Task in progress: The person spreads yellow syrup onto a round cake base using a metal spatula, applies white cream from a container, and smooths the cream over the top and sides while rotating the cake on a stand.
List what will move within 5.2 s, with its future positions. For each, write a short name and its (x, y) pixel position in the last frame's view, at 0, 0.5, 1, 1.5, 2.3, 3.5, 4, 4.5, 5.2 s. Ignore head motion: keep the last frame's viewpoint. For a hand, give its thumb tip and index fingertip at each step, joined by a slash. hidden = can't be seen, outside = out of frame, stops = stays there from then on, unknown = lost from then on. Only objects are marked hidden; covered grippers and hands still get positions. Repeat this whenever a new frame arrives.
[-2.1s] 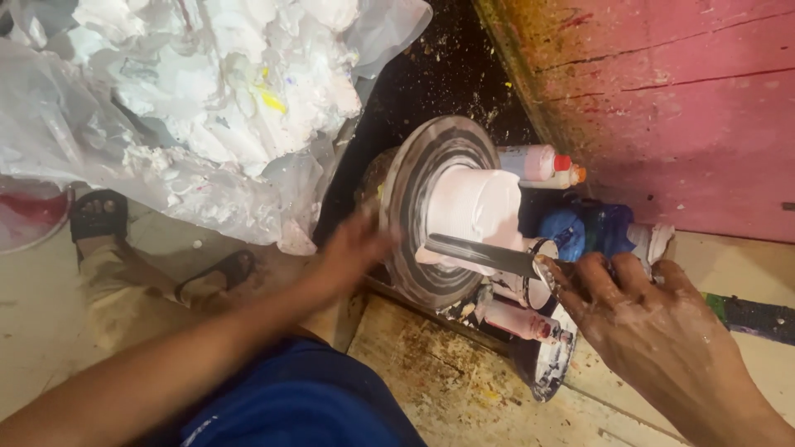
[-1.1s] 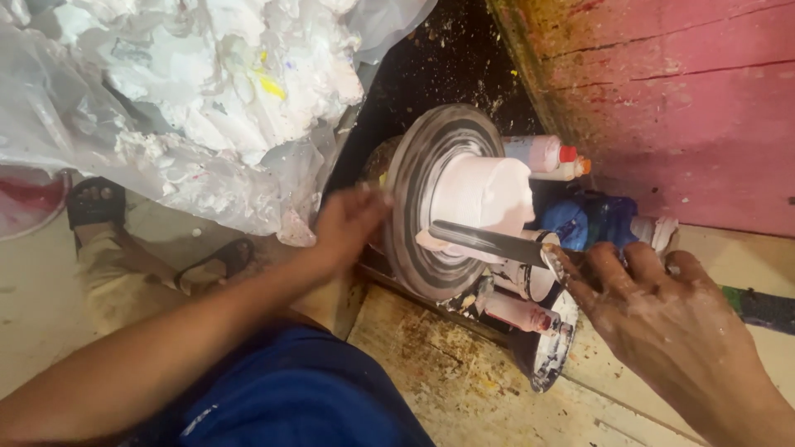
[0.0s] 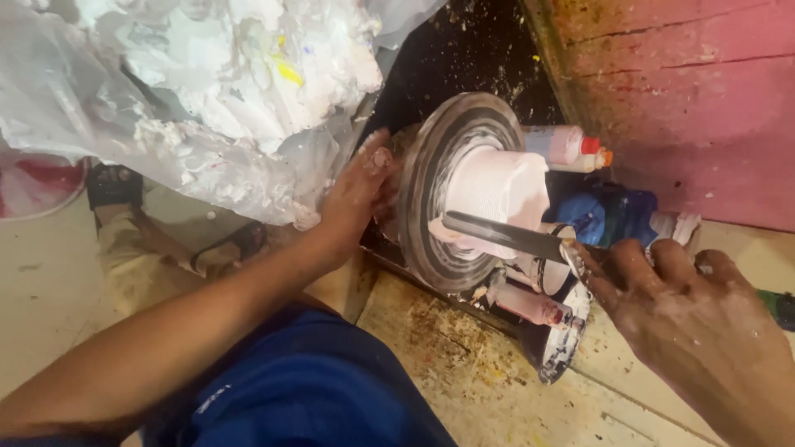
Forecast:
long metal spatula: (537, 243) (462, 298) (118, 47) (33, 51) (488, 311) (501, 287) (507, 272) (290, 213) (517, 284)
round metal cake turntable: (457, 194) (499, 219) (499, 219) (499, 219) (476, 246) (444, 230) (422, 211) (422, 211) (453, 236)
round white frosted cake: (497, 199) (544, 222) (544, 222) (544, 222) (500, 244) (456, 220) (441, 206) (441, 206) (476, 227)
left hand: (384, 161)/(385, 173) (313, 288)/(332, 251) (36, 248)/(70, 235) outside/(8, 217) (366, 241)/(351, 232) (368, 276)/(362, 284) (409, 326)/(398, 287) (166, 367)/(160, 359) (369, 281)/(363, 277)
right hand: (640, 298)/(596, 246) (555, 368)/(557, 320) (211, 115)/(173, 92) (342, 121)/(338, 126) (465, 357)/(468, 337) (486, 342)/(495, 312) (496, 339)/(490, 323) (502, 183)/(506, 168) (472, 332)/(495, 310)

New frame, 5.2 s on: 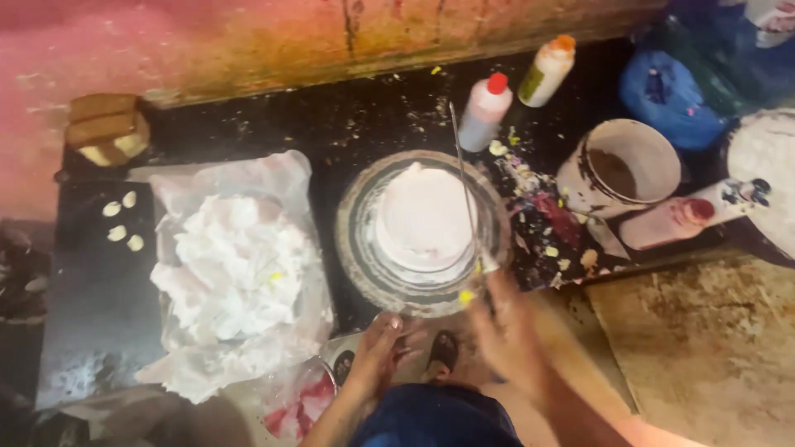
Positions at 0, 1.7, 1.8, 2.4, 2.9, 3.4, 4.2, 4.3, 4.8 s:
long metal spatula: (472, 230) (329, 250) (332, 275) (345, 254) (518, 234) (490, 232) (366, 285) (300, 303) (456, 227)
round metal cake turntable: (422, 236) (317, 258) (317, 258) (317, 258) (445, 218) (450, 211) (394, 230) stops
round white frosted cake: (425, 217) (317, 242) (317, 242) (317, 242) (449, 205) (452, 201) (401, 217) stops
left hand: (391, 319)/(402, 316) (367, 364)/(375, 370) (339, 392)/(342, 388) (343, 357)/(347, 340) (361, 288)/(364, 286) (373, 286)/(379, 286) (339, 405)/(335, 388) (311, 414)/(312, 397) (378, 330)/(384, 316)
right hand: (470, 296)/(475, 264) (356, 277)/(353, 263) (350, 218)/(351, 201) (352, 324)/(348, 284) (526, 282)/(527, 255) (509, 290)/(509, 272) (354, 204)/(348, 187) (330, 211)/(327, 197) (427, 299)/(426, 275)

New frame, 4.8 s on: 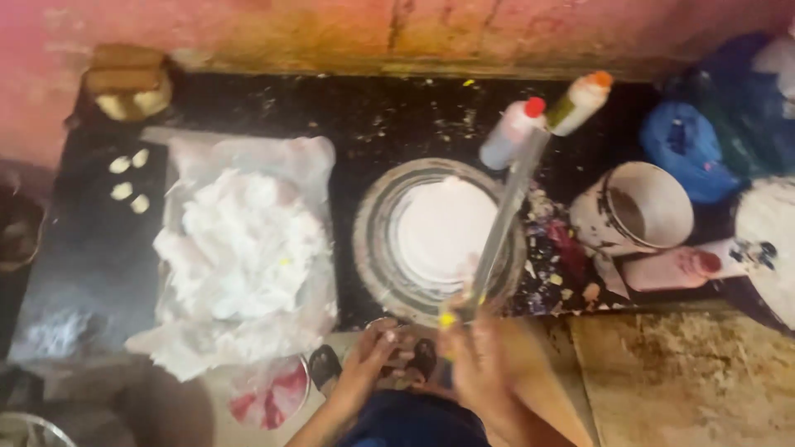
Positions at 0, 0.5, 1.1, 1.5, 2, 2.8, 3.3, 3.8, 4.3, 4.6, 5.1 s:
long metal spatula: (492, 255) (539, 268) (512, 268) (415, 290) (325, 297) (584, 300) (610, 290) (565, 262) (540, 238) (531, 243) (493, 267)
round metal cake turntable: (439, 242) (469, 246) (461, 244) (465, 242) (465, 242) (444, 241) (468, 244) (445, 233) (457, 238) (463, 238) (469, 232)
round white frosted cake: (447, 231) (473, 236) (465, 234) (473, 230) (473, 230) (443, 228) (468, 229) (446, 216) (461, 224) (467, 225) (476, 219)
left hand: (391, 338)/(397, 326) (377, 279)/(386, 279) (391, 288)/(400, 284) (388, 307)/(386, 287) (295, 423)/(302, 419) (398, 300)/(400, 313) (404, 293)/(406, 292) (387, 303)/(386, 301) (393, 294)/(393, 291) (399, 296)/(401, 296) (404, 298)/(403, 291)
right hand: (448, 320)/(451, 295) (563, 328)/(564, 300) (538, 338)/(539, 305) (464, 361)/(460, 322) (345, 198)/(347, 185) (572, 352)/(568, 337) (623, 334)/(610, 325) (579, 302)/(577, 290) (573, 291)/(567, 268) (565, 301)/(558, 275) (529, 327)/(523, 288)

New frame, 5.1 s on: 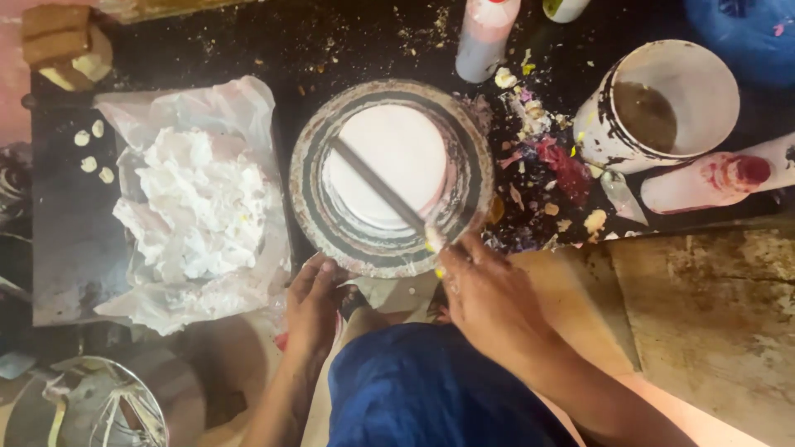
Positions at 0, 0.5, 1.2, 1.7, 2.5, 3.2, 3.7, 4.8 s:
long metal spatula: (410, 217) (287, 255) (532, 242) (539, 166) hidden hidden hidden hidden
piping bag of yellow syrup: (496, 209) hidden hidden hidden (489, 221) (604, 239) (586, 208) (467, 106)
left hand: (327, 266)/(332, 256) (299, 364)/(309, 358) (371, 343)/(368, 303) (388, 296)/(393, 291) (460, 280)/(452, 237) (622, 206)/(636, 197) (550, 249)/(549, 215) (437, 132)/(432, 106)
right hand: (449, 282)/(438, 239) (261, 237)/(253, 238) (428, 290)/(428, 267) (515, 215)/(515, 195) (523, 212)/(515, 193) (607, 227)/(602, 205) (611, 178)/(586, 165) (516, 42)/(462, 68)

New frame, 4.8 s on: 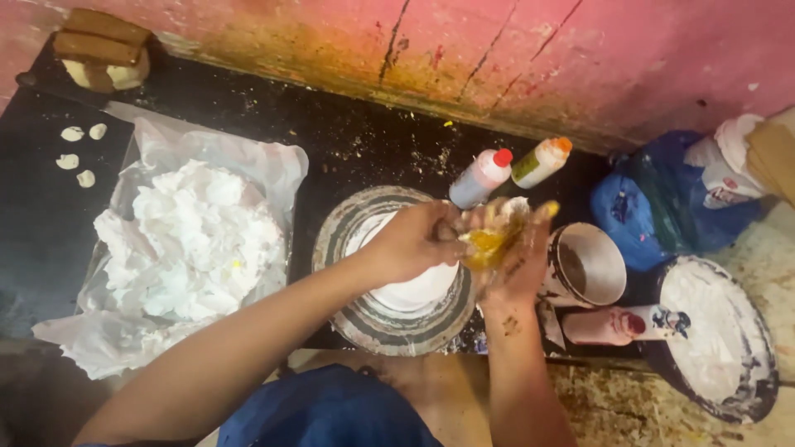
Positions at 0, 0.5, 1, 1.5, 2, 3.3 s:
round white frosted cake: (404, 276) (404, 276) (404, 276) (404, 276) (418, 257) (419, 263)
piping bag of yellow syrup: (492, 238) (484, 242) (488, 215) (489, 216) (485, 222) (487, 234)
left hand: (470, 250)/(465, 229) (467, 242)/(488, 225) (470, 237)/(462, 229) (467, 247)/(472, 234) (323, 298)/(320, 291) (324, 309)/(343, 309)
right hand: (542, 213)/(502, 215) (512, 217)/(487, 206) (509, 206)/(504, 176) (522, 199)/(490, 205) (529, 182)/(500, 196) (531, 196)/(499, 213)

